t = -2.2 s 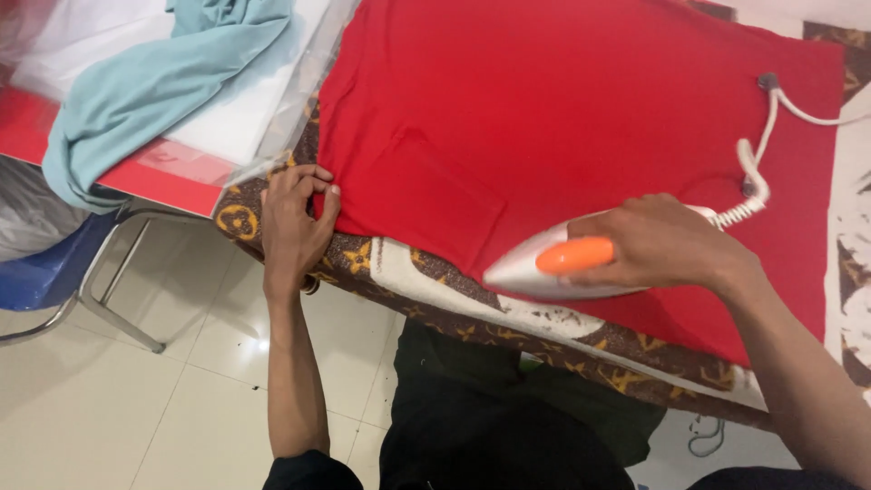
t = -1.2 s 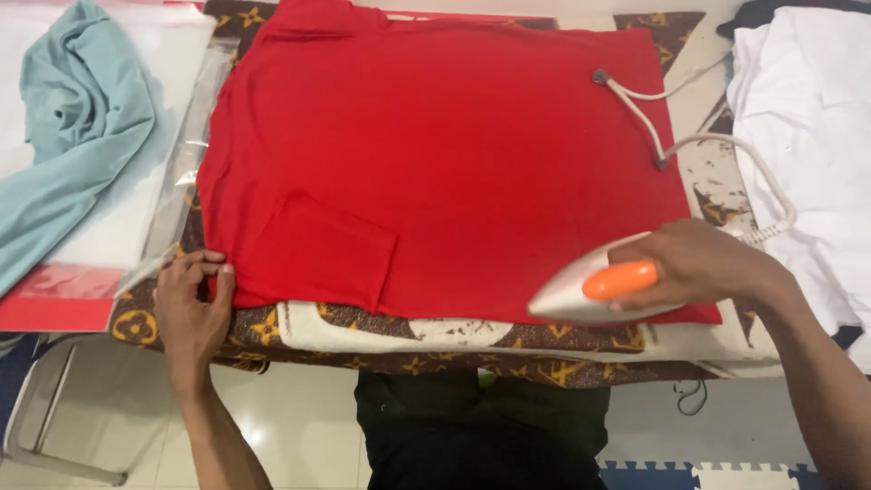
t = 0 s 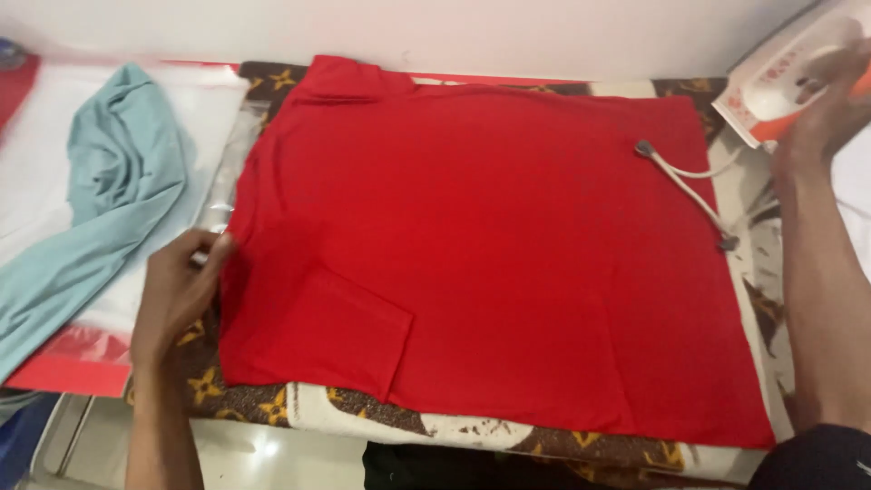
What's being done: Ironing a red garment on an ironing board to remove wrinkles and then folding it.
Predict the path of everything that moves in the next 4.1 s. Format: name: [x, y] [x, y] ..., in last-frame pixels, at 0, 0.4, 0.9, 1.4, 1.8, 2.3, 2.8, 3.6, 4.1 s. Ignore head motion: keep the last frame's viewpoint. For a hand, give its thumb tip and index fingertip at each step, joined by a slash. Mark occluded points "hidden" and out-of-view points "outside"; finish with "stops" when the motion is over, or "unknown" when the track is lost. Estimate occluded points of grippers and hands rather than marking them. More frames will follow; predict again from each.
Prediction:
white and orange iron: [789, 75] [736, 79] [746, 50] [766, 33] [787, 28] [773, 57] [693, 46] stops
red T-shirt: [490, 259] [490, 259] [493, 261] [496, 253] [493, 255] [502, 245] [496, 260] [499, 259] [503, 258]
left hand: [226, 238]/[229, 246] [296, 88]/[288, 84] [326, 67]/[315, 85] [329, 38]/[334, 68] [341, 69]/[339, 63] [348, 27]/[344, 0] [355, 85]/[371, 77] [293, 124]/[286, 98] [300, 105]/[279, 91]
right hand: [853, 50]/[836, 64] [796, 84]/[765, 100] [773, 76]/[779, 77] [759, 98]/[772, 87] [744, 99]/[754, 94] [749, 102]/[769, 97] [643, 88]/[667, 71] [443, 102]/[435, 101] [438, 102]/[430, 86]

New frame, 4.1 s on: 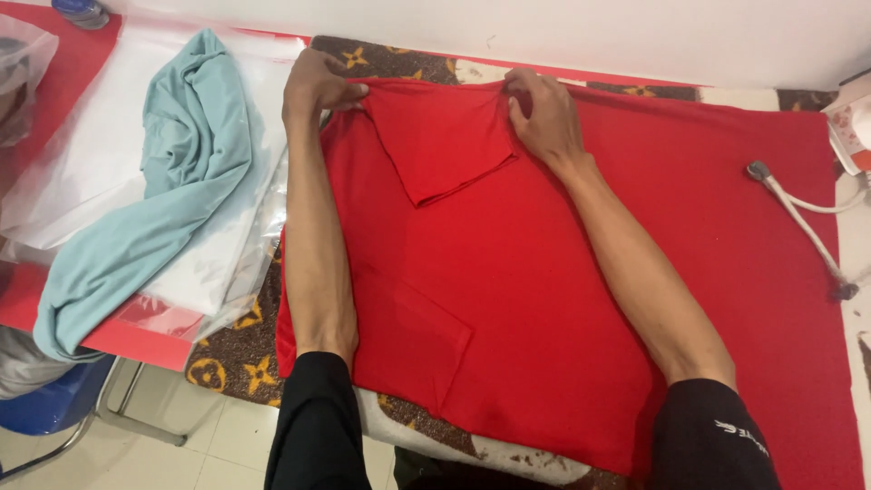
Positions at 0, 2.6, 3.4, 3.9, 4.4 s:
white and orange iron: [853, 122] hidden [466, 107] [449, 112] [443, 95]
red T-shirt: [565, 279] [548, 273] stops
left hand: [364, 91]/[344, 73] [367, 87]/[364, 92] stops

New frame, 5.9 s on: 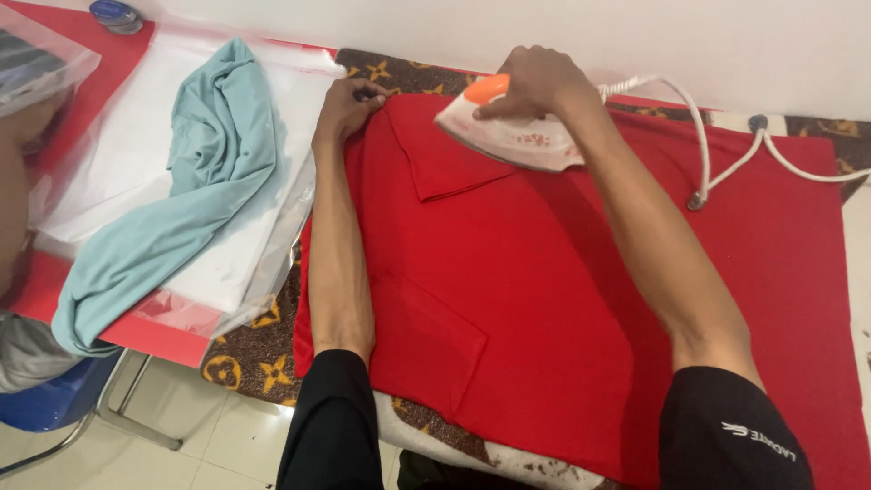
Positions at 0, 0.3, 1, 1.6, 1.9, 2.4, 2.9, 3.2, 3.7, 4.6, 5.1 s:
white and orange iron: [512, 127] [518, 124] [507, 121] [450, 104] [453, 114] [472, 148] [604, 143] [741, 177] [828, 200] [853, 189] [820, 364]
left hand: [382, 98]/[388, 98] [381, 96]/[389, 97] [378, 100]/[385, 94] [364, 93]/[377, 86] [380, 86]/[380, 82] [394, 104]/[390, 89] [392, 103]/[388, 89] [394, 103]/[390, 91] stops
right hand: [479, 114]/[521, 93] [483, 104]/[528, 88] [465, 109]/[512, 97] [404, 100]/[448, 80] [417, 122]/[458, 97] [440, 155]/[487, 125] [569, 106]/[618, 102] [712, 129]/[773, 140] [795, 157]/outside [817, 157]/outside [804, 390]/[799, 341]

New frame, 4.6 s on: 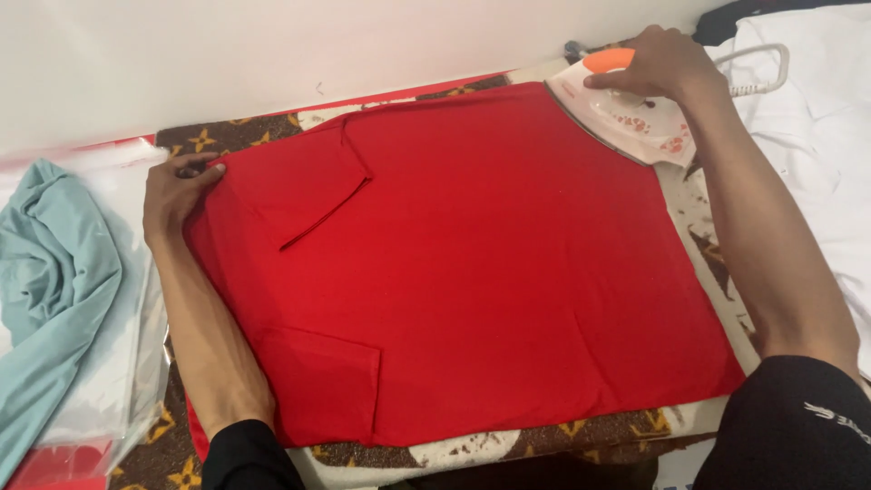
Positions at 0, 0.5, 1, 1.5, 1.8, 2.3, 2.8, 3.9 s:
white and orange iron: [621, 106] [643, 262] [629, 314] [635, 290] [699, 170] [706, 21] [687, 23] hidden
left hand: [224, 168]/[217, 158] [224, 168]/[217, 157] [225, 165]/[218, 154] [226, 164]/[220, 151] [227, 166]/[221, 154] [226, 169]/[219, 156] [226, 166]/[218, 153] [230, 444]/[244, 454]
right hand: [584, 90]/[648, 79] [636, 289]/[627, 247] [611, 349]/[609, 302] [607, 291]/[614, 253] [689, 140]/[705, 145] outside [689, 31]/[735, 19] [259, 157]/[259, 129]

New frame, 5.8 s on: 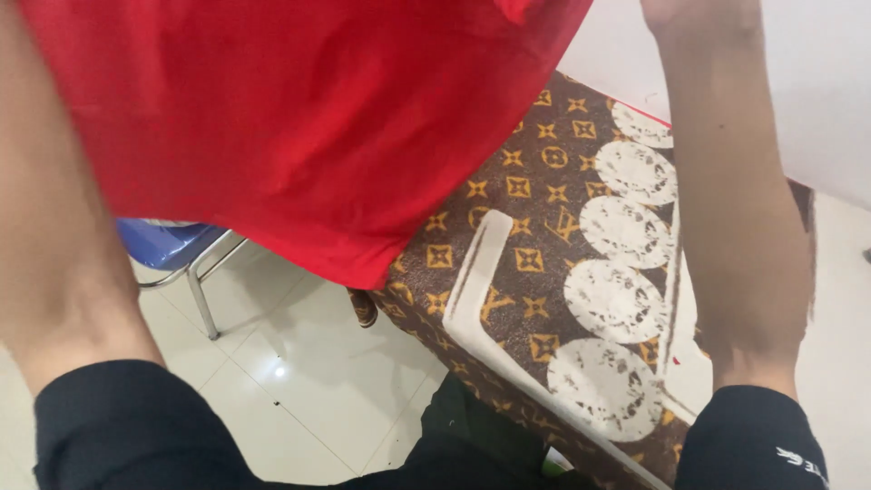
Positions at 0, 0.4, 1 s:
red T-shirt: [306, 122] [416, 126] [398, 161]
right hand: [562, 8]/[558, 23] [598, 16]/[590, 36] [563, 90]/[583, 77]

